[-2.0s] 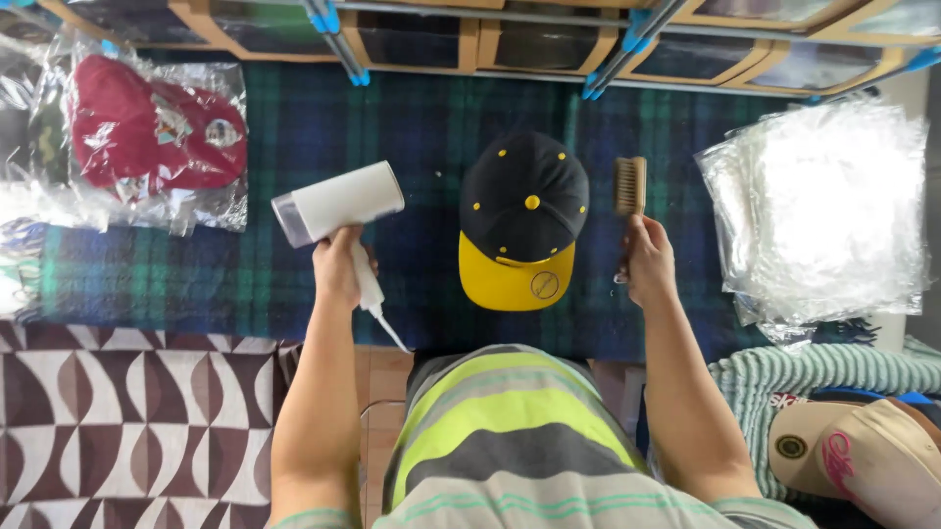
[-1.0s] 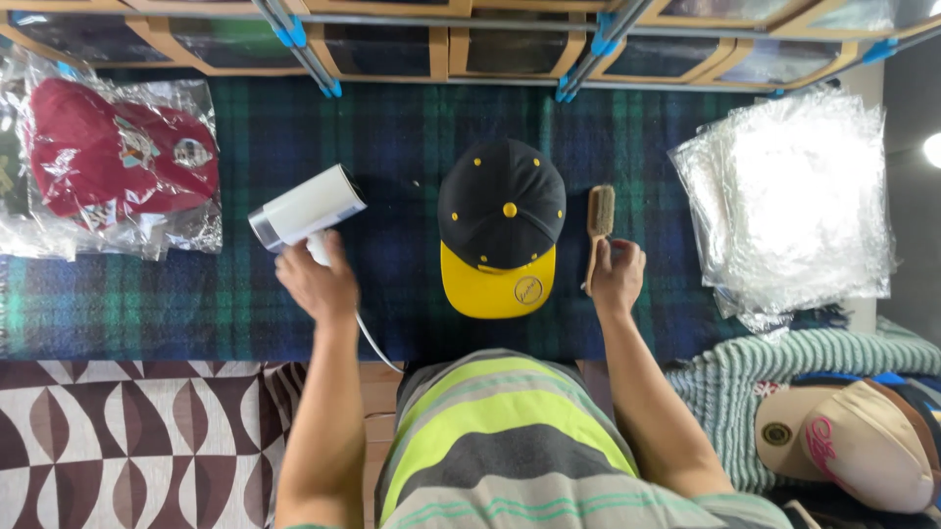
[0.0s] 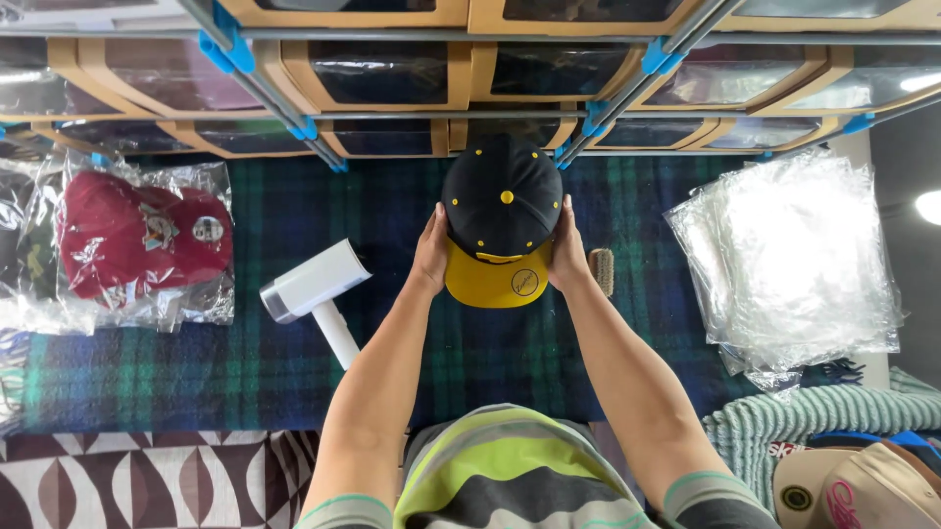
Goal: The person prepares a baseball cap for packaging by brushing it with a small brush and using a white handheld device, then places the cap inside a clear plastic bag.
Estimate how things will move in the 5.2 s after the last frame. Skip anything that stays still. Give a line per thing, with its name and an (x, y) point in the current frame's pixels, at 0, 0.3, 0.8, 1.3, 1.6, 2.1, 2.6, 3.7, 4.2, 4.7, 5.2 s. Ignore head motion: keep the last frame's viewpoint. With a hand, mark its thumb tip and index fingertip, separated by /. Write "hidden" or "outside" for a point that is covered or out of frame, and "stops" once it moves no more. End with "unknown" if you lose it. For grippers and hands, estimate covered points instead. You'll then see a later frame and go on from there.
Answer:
clear plastic bag: hidden hidden hidden hidden (834, 265) (872, 296) (699, 294) (679, 302) (611, 315) (575, 317) (395, 356)
left hand: (447, 202)/(451, 200) (444, 193)/(450, 193) (606, 344)/(608, 343) (753, 302)/(734, 295) (778, 272)/(764, 275) (878, 389)/(854, 337) (665, 392)/(614, 323) (614, 312)/(614, 312) (546, 360)/(543, 357) (507, 367)/(505, 367) (279, 490)/(277, 480)
right hand: (564, 197)/(554, 190) (565, 194)/(543, 190) (726, 348)/(727, 342) (760, 305)/(765, 304) (770, 319)/(780, 322) (824, 362)/(820, 301) (680, 366)/(670, 324) (834, 314)/(855, 301) (768, 299)/(787, 286) (698, 302)/(703, 283) (700, 311)/(718, 285)

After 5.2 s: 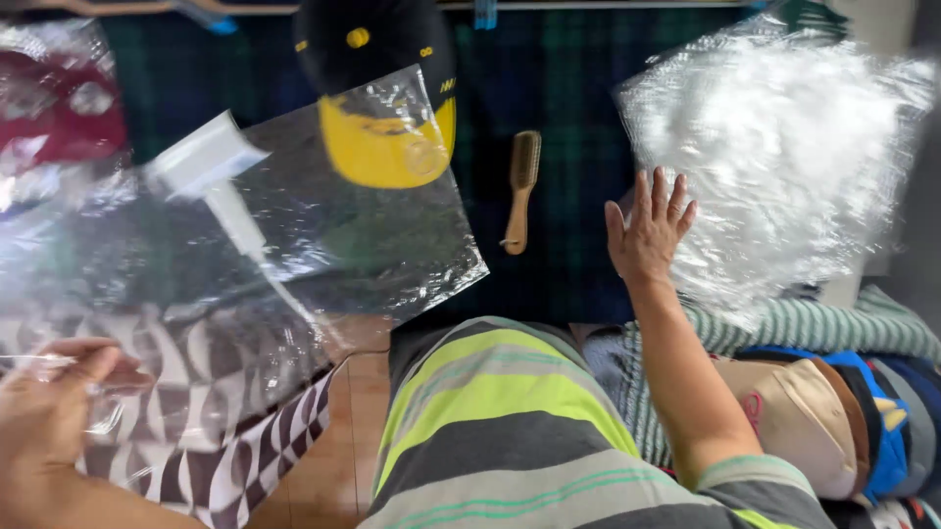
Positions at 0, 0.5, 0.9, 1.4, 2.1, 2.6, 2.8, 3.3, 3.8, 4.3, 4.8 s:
white hair dryer: (210, 166) (210, 166) (210, 166) (210, 166) (210, 166) (210, 166) (210, 166) (210, 168) (182, 137) (174, 141) (174, 141)
small wooden brush: (522, 191) (522, 191) (522, 191) (522, 191) (522, 196) (579, 174) (599, 181) stops
clear plastic bag: (257, 242) (228, 274) (173, 332) (209, 282) (271, 274) (339, 265) (340, 259) (337, 269) (341, 254) (334, 242) (343, 233)
right hand: (607, 208)/(634, 177) (604, 229)/(629, 193) (406, 276)/(401, 224) (378, 222)/(330, 238) (486, 252)/(488, 245) (560, 210)/(573, 209) (581, 204)/(601, 205) (500, 231)/(525, 205) (497, 221)/(519, 202) (511, 200)/(529, 179) (485, 234)/(512, 219)

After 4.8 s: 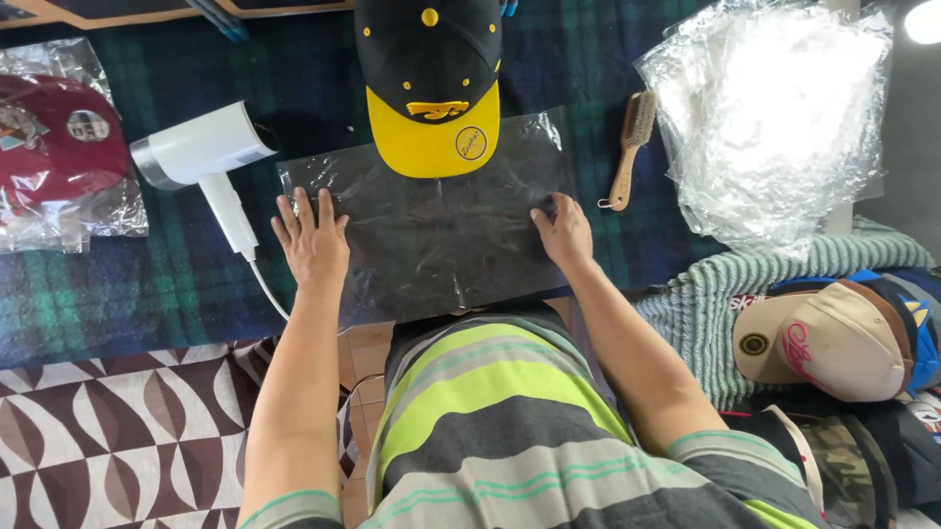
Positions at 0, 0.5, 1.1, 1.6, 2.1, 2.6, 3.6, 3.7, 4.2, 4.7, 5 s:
black cap with yellow brim: (429, 79) (429, 79) (429, 79) (429, 79) (429, 79) (436, 65) (446, 156) (451, 173) (465, 237) stops
clear plastic bag: (431, 220) (433, 222) (427, 231) (437, 219) (389, 224) stops
left hand: (349, 215)/(329, 189) (381, 227)/(354, 196) (490, 246)/(476, 222) (523, 244)/(492, 234) (417, 198)/(414, 200) (352, 154)/(346, 155) (391, 191)/(342, 96) (389, 203)/(360, 121) (391, 211)/(382, 211) (393, 212)/(421, 208) (397, 202)/(430, 206)
right hand: (534, 215)/(556, 197) (534, 218)/(554, 207) (523, 225)/(525, 225) (506, 227)/(502, 228) (558, 146)/(557, 133) (492, 99)/(501, 65) (516, 169)/(537, 69) (522, 185)/(532, 93) (542, 208)/(547, 200) (540, 186)/(485, 198) (510, 144)/(495, 128)

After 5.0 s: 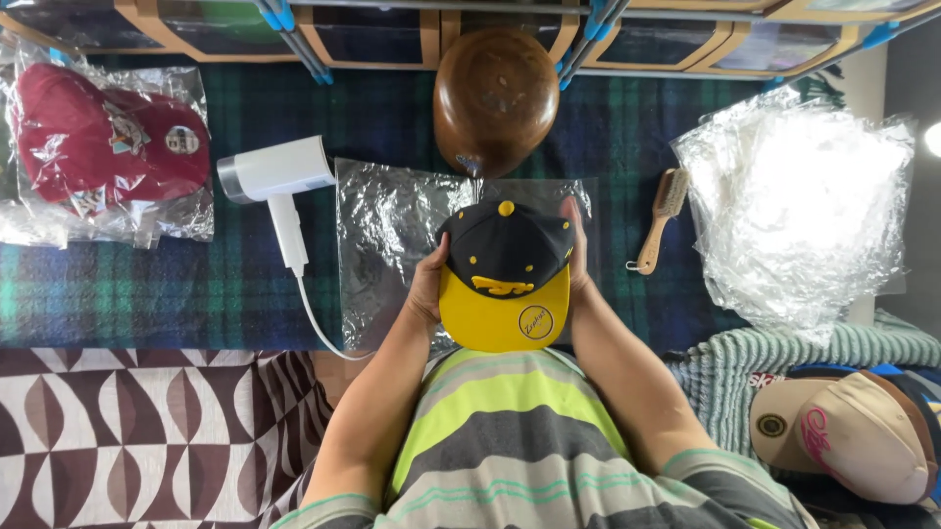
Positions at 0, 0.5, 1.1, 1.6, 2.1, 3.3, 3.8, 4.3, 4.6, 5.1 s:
black cap with yellow brim: (507, 275) (500, 266) (496, 255) (490, 256) (497, 261) (716, 288) (703, 263) (665, 260) (627, 274) (573, 261)
clear plastic bag: (441, 253) (441, 253) (441, 253) (441, 253) (441, 253) (522, 238) (529, 228) (538, 222) (561, 216) (574, 211)
left hand: (450, 231)/(479, 238) (442, 225)/(467, 231) (450, 238)/(438, 203) (455, 217)/(460, 209) (442, 234)/(451, 223) (581, 257)/(578, 262) (583, 255)/(577, 263) (575, 258)/(576, 260) (588, 260)/(592, 267) (594, 279)/(592, 284)
right hand: (560, 192)/(546, 177) (575, 190)/(541, 196) (502, 230)/(486, 218) (516, 216)/(506, 202) (497, 236)/(499, 225) (747, 309)/(762, 296) (715, 292)/(729, 271) (670, 277)/(677, 259) (650, 279)/(653, 258) (621, 293)/(611, 277)

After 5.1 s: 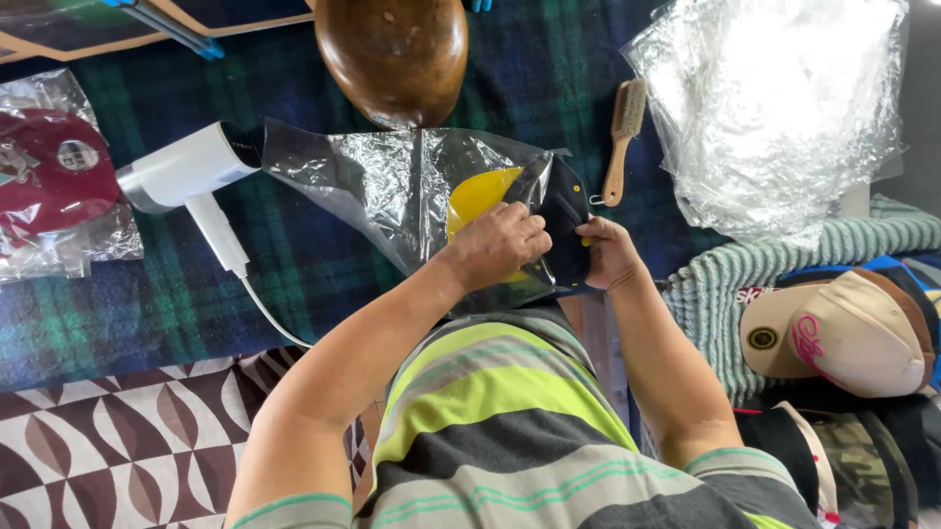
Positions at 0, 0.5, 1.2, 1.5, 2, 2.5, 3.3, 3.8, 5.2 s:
black cap with yellow brim: (522, 220) (506, 215) (498, 241) (489, 255) (481, 252) (458, 225) (384, 235) (369, 233) (365, 233)
clear plastic bag: (429, 203) (440, 202) (453, 225) (457, 226) (403, 235) (396, 224) (395, 228) (400, 224) (426, 216)
left hand: (542, 239)/(540, 245) (564, 281)/(566, 285) (483, 243)/(473, 202) (468, 262)/(459, 249) (369, 332)/(351, 342) (535, 256)/(518, 247) (574, 258)/(579, 257) (509, 243)/(505, 238) (311, 250)/(297, 254)
right hand: (580, 244)/(568, 229) (575, 239)/(561, 227) (530, 254)/(525, 255) (528, 252)/(516, 248) (511, 253)/(495, 252) (488, 229)/(470, 236) (405, 223)/(402, 233) (406, 231)/(424, 218) (529, 208)/(508, 214)

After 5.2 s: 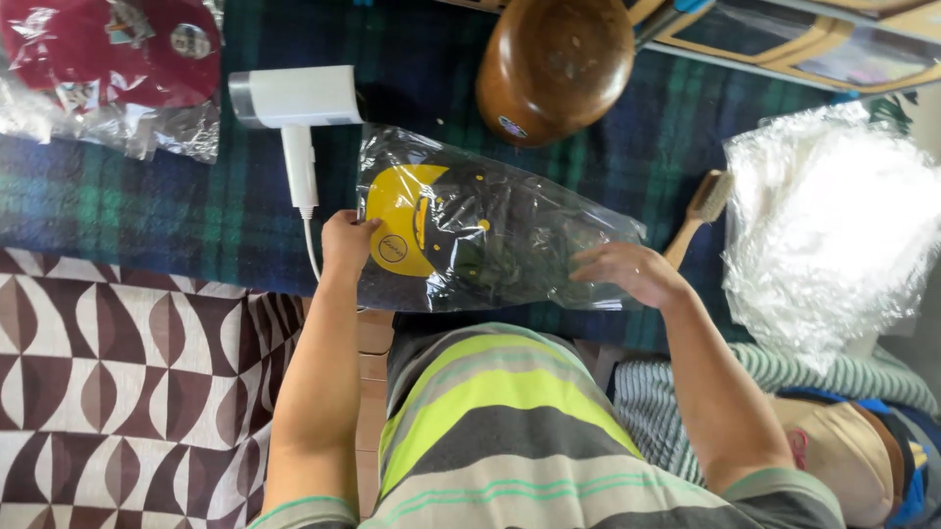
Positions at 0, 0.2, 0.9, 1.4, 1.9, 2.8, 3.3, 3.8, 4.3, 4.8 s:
black cap with yellow brim: (429, 222) (434, 227) (427, 244) (450, 255) (458, 267) (472, 269) (476, 269) (472, 264) (479, 264) (491, 246)
clear plastic bag: (496, 228) (503, 238) (504, 251) (503, 258) (523, 261) (531, 270) (538, 266) (541, 269) (537, 271) (551, 248)
left hand: (379, 221)/(361, 219) (380, 229)/(365, 232) (382, 263)/(366, 253) (559, 215)/(564, 186) (560, 212)/(557, 202) (532, 229)/(528, 227) (527, 226)/(522, 215) (430, 196)/(431, 196) (394, 181)/(400, 176) (447, 153)/(452, 144)
right hand: (604, 258)/(578, 255) (624, 314)/(611, 298) (679, 174)/(699, 158) (615, 332)/(627, 293) (623, 331)/(619, 325) (635, 336)/(632, 333) (642, 345)/(642, 338) (654, 356)/(650, 349) (668, 220)/(683, 184) (777, 206)/(768, 195)

